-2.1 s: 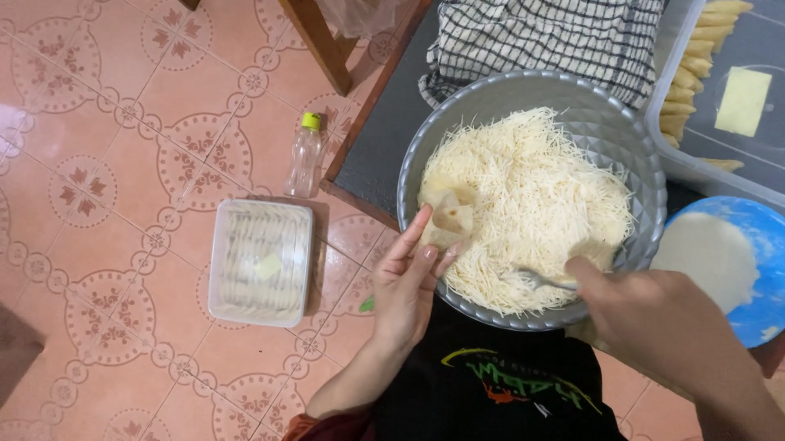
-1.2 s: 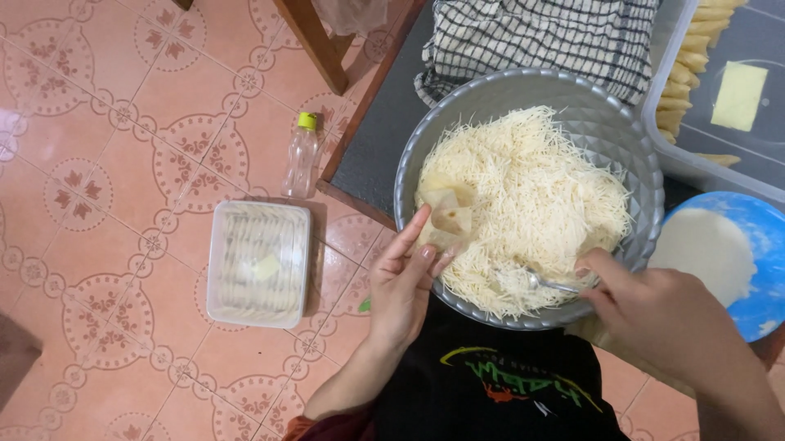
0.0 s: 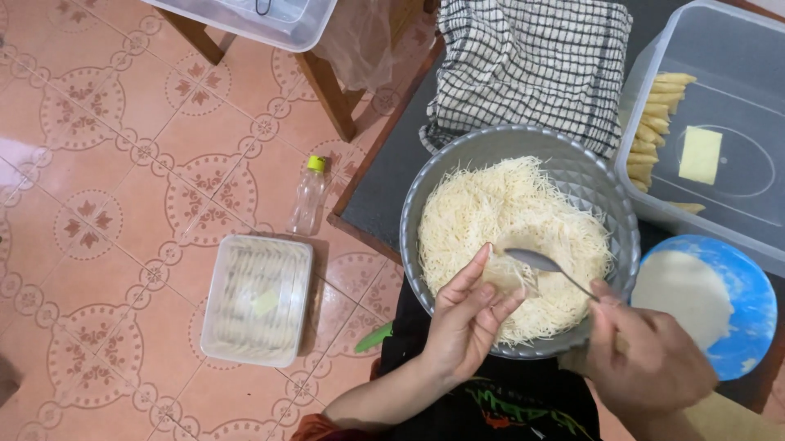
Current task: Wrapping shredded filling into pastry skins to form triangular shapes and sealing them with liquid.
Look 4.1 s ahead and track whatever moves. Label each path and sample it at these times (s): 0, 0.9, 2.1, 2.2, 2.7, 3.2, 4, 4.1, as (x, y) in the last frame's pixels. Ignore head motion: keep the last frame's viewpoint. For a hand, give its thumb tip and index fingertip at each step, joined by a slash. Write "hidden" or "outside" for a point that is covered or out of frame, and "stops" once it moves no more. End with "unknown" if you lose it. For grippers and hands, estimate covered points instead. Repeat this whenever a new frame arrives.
metal spoon: (564, 273) (573, 304) stops
thin pastry skin wrapper: (505, 277) (521, 283) (517, 289) (522, 299) (543, 309) (539, 281) (537, 315) (539, 311)
left hand: (488, 286)/(492, 246) (498, 296)/(504, 271) (509, 294)/(517, 242) (515, 301)/(520, 239) (531, 294)/(539, 318) (524, 306)/(539, 267) (523, 307)/(530, 324) (524, 307)/(528, 325)
right hand: (607, 297)/(608, 291) (570, 317)/(584, 273) (543, 338)/(558, 289) (552, 320)/(612, 269) (558, 313)/(558, 303) (540, 309)/(560, 250) (555, 320)/(594, 256) (556, 318)/(599, 259)

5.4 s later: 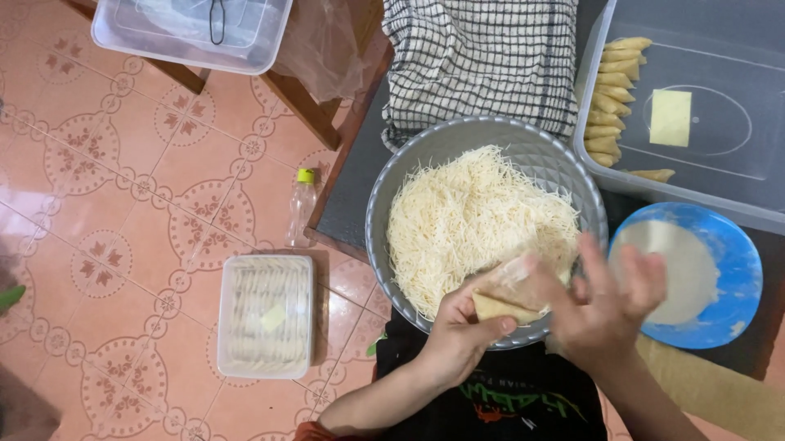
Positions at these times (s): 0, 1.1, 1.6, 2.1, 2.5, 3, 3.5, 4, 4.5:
thin pastry skin wrapper: (510, 296) (506, 305) (508, 293) (498, 293) (527, 289) (647, 136) (641, 166) stops
thin pastry skin wrapper: hidden hidden hidden hidden hidden hidden hidden (593, 329) (607, 336)
left hand: (512, 328)/(516, 273) (497, 312)/(484, 219) (514, 305)/(523, 296) (491, 279)/(505, 255) (520, 308)/(509, 248) (485, 275)/(492, 248) (466, 248)/(483, 222) (565, 337)/(579, 315) (575, 372)/(598, 350)
right hand: (563, 270)/(531, 260) (558, 328)/(543, 304) (540, 308)/(577, 249) (535, 309)/(531, 297) (555, 309)/(596, 275) (676, 133)/(693, 99) (615, 307)/(655, 273) (574, 339)/(626, 309) (606, 356)/(642, 329)

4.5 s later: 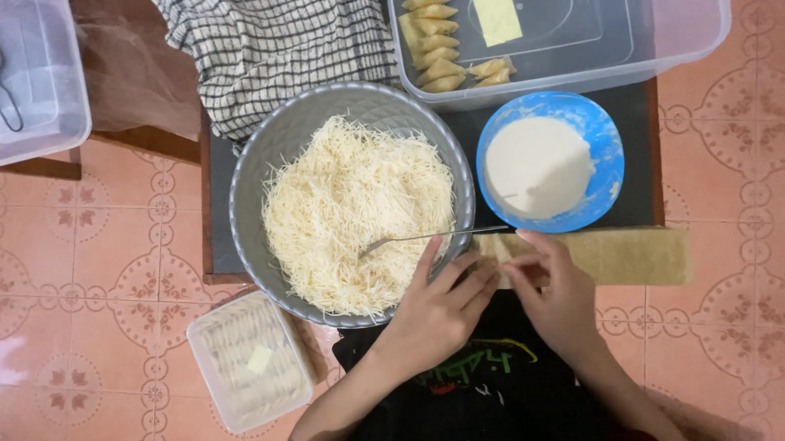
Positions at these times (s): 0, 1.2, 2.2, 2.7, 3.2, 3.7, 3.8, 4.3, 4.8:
metal spoon: (434, 235) (434, 235) (434, 235) (433, 242) (431, 250) (415, 264) (423, 255) (422, 272) (424, 282)
thin pastry skin wrapper: (505, 255) (446, 293) (397, 291) (409, 300) (351, 298) (283, 263) stops
left hand: (480, 305)/(493, 275) (412, 323)/(404, 295) (358, 287)/(376, 247) (367, 298)/(376, 250) (336, 325)/(329, 280) (277, 295)/(260, 259) stops
right hand: (519, 271)/(539, 232) (440, 333)/(422, 213) (443, 305)/(458, 228) (431, 275)/(425, 219) (437, 262)/(418, 224) (431, 263)/(415, 250) (439, 265)/(422, 249) (439, 265)/(433, 250) (438, 282)/(433, 270)

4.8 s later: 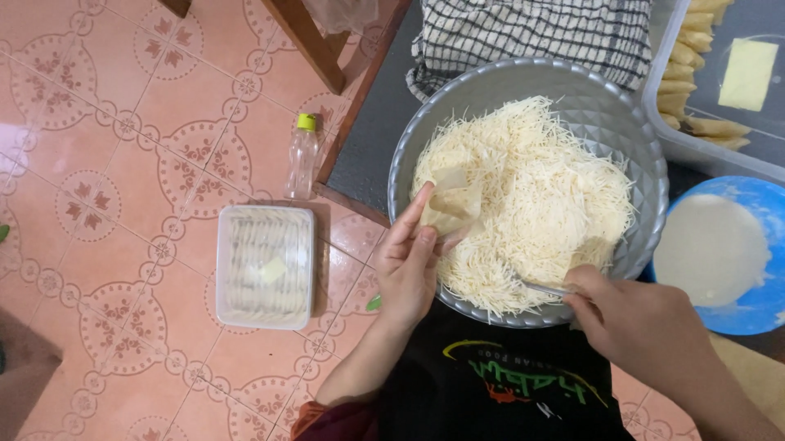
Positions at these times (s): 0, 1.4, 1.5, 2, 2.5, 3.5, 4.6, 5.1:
metal spoon: (558, 292) (572, 264) (582, 264) (599, 261) stops
thin pastry skin wrapper: (450, 206) (513, 234) (516, 240) (528, 264) (527, 258) (542, 298) (536, 278) (528, 300)
left hand: (433, 231)/(428, 189) (491, 259)/(490, 217) (493, 263)/(493, 226) (509, 280)/(509, 250) (512, 266)/(519, 220) (524, 292)/(529, 209) (526, 305)/(545, 273) (510, 279)/(517, 311)
right hand: (579, 299)/(581, 286) (589, 267)/(590, 237) (587, 272)/(605, 218) (577, 311)/(602, 255) (580, 297)/(580, 267) (535, 303)/(587, 239) (581, 333)/(657, 231) (565, 287)/(568, 221)

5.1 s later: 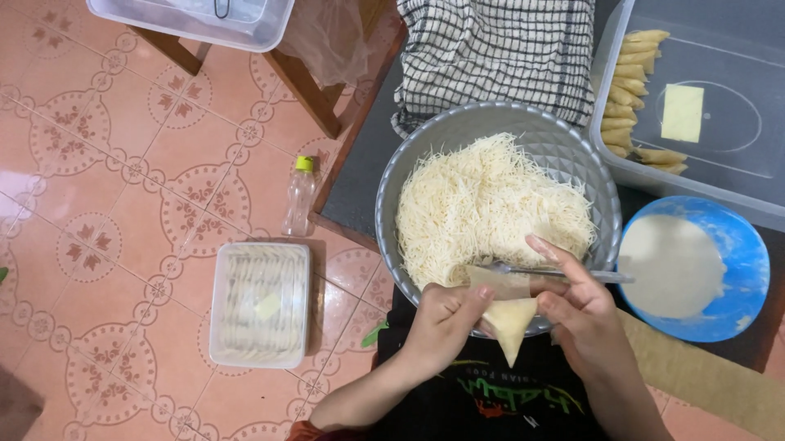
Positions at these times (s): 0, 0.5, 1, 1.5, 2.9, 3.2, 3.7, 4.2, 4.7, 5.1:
thin pastry skin wrapper: (507, 314) (523, 280) (567, 317) (576, 347) (577, 340) (704, 167) (654, 145) (681, 139) stops
stack of long pastry skin strips: (681, 375) (681, 375) (681, 375) (681, 375) (681, 375) (681, 375) (681, 375) (681, 375) (682, 356) (678, 356)
left hand: (488, 293)/(496, 324) (525, 318)/(525, 287) (547, 336)/(564, 304) (554, 367)/(581, 330) (568, 361)/(576, 243) (526, 316)/(535, 246) (487, 294)/(508, 261) (573, 402)/(598, 385) (586, 373)/(576, 290) (581, 373)/(574, 305)
right hand: (539, 300)/(539, 241) (647, 294)/(666, 258) (665, 344)/(643, 327) (641, 330)/(643, 290) (570, 346)/(580, 279) (721, 161)/(770, 128) (677, 140)/(690, 103) (674, 409)/(755, 321) (682, 402)/(745, 356) (693, 400)/(756, 341)

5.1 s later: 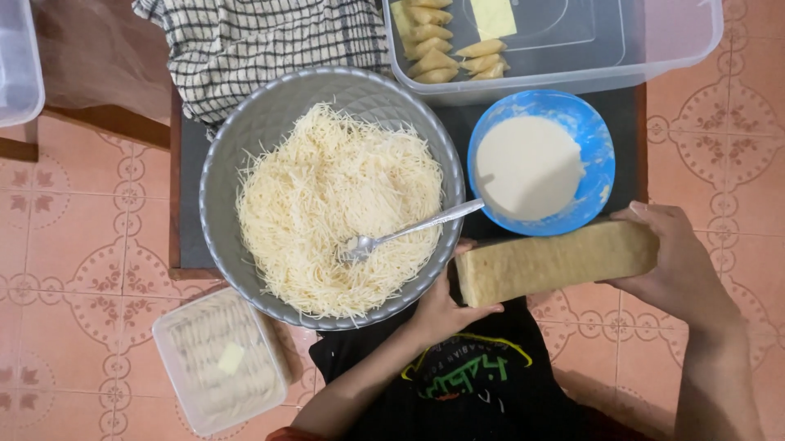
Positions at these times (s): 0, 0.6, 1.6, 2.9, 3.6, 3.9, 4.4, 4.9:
thin pastry skin wrapper: hidden hidden (506, 274) (677, 293) (458, 293) (447, 316) (425, 284) (404, 319)
stack of long pastry skin strips: (557, 261) (557, 258) (561, 253) (575, 278) stops
left hand: (497, 308)/(469, 246) (491, 311)/(475, 250) (477, 295)/(472, 247) (523, 316)/(540, 283) (438, 325)/(434, 273) (414, 331)/(425, 300) (398, 317)/(377, 276) (356, 321)/(300, 275)
right hand: (601, 285)/(633, 209) (570, 228)/(590, 186) (483, 304)/(503, 262) (657, 353)/(642, 334) (492, 284)/(496, 208) (485, 263)/(482, 209) (419, 316)/(422, 208) (442, 314)/(421, 228)

